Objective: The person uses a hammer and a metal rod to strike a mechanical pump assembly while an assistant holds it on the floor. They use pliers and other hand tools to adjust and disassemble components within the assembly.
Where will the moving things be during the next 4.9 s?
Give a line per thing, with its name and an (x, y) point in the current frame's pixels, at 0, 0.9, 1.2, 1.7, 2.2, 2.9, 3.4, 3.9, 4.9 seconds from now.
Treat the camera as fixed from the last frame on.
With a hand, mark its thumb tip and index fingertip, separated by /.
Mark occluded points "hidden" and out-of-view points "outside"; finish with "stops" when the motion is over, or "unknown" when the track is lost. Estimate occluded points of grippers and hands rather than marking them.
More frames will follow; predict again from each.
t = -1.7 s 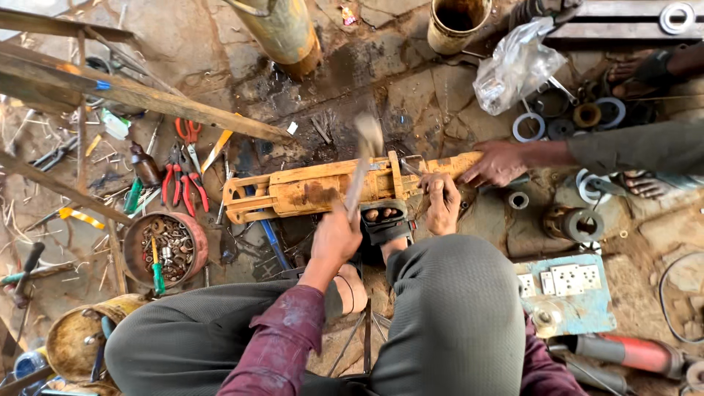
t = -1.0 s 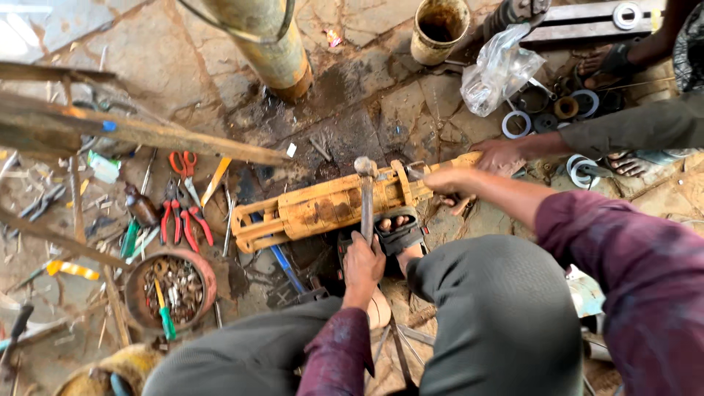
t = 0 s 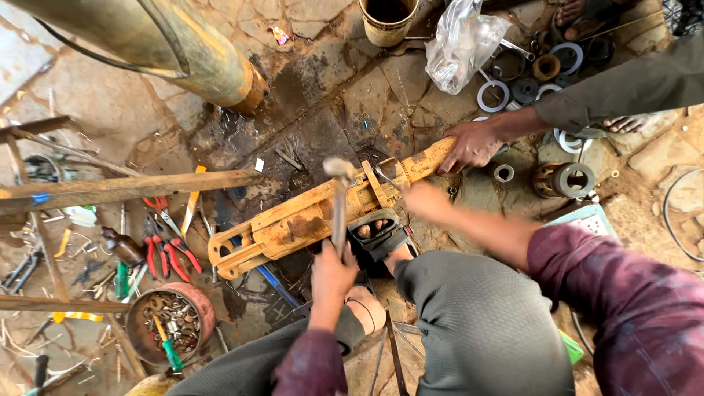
wooden-handled hammer: (339, 205) (302, 196) (328, 192) (312, 226) (325, 205) (313, 243) (314, 242) (310, 243) (305, 242)
steel wrench: (391, 180) (388, 185) (393, 171) (392, 191) (392, 191) (391, 187) (411, 196) (388, 143) (372, 154)
left hand: (351, 248)/(331, 239) (335, 229)/(320, 231) (344, 253)/(339, 261) (330, 256)/(327, 270) (345, 241)/(326, 237) (330, 274)/(335, 277) (330, 268)/(340, 276) (327, 271)/(337, 279) (322, 273)/(330, 286)
right hand: (407, 193)/(410, 209) (405, 204)/(416, 220) (408, 208)/(415, 209) (405, 207)/(411, 216) (407, 205)/(415, 216) (405, 206)/(412, 213) (418, 212)/(419, 202) (393, 98)/(393, 111) (369, 90)/(365, 110)

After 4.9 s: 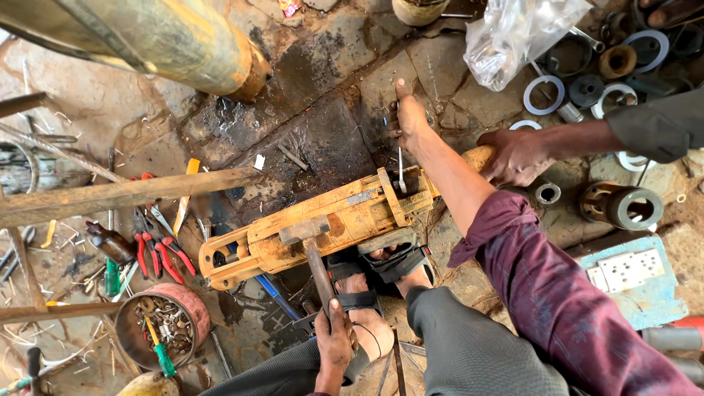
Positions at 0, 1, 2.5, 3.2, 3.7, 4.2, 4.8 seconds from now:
wooden-handled hammer: (315, 264) (313, 263) (229, 263) (357, 229) (354, 228) (364, 228) (331, 207)
left hand: (332, 302)/(340, 316) (333, 302)/(341, 318) (339, 310)/(329, 306) (370, 262)/(352, 256) (368, 275)/(351, 277) (376, 277)/(361, 276) (363, 278)/(353, 289)
right hand: (401, 80)/(394, 106) (392, 85)/(387, 111) (384, 78)/(381, 105) (391, 76)/(394, 83) (390, 79)/(391, 77) (399, 84)/(396, 92) (406, 91)/(401, 90)

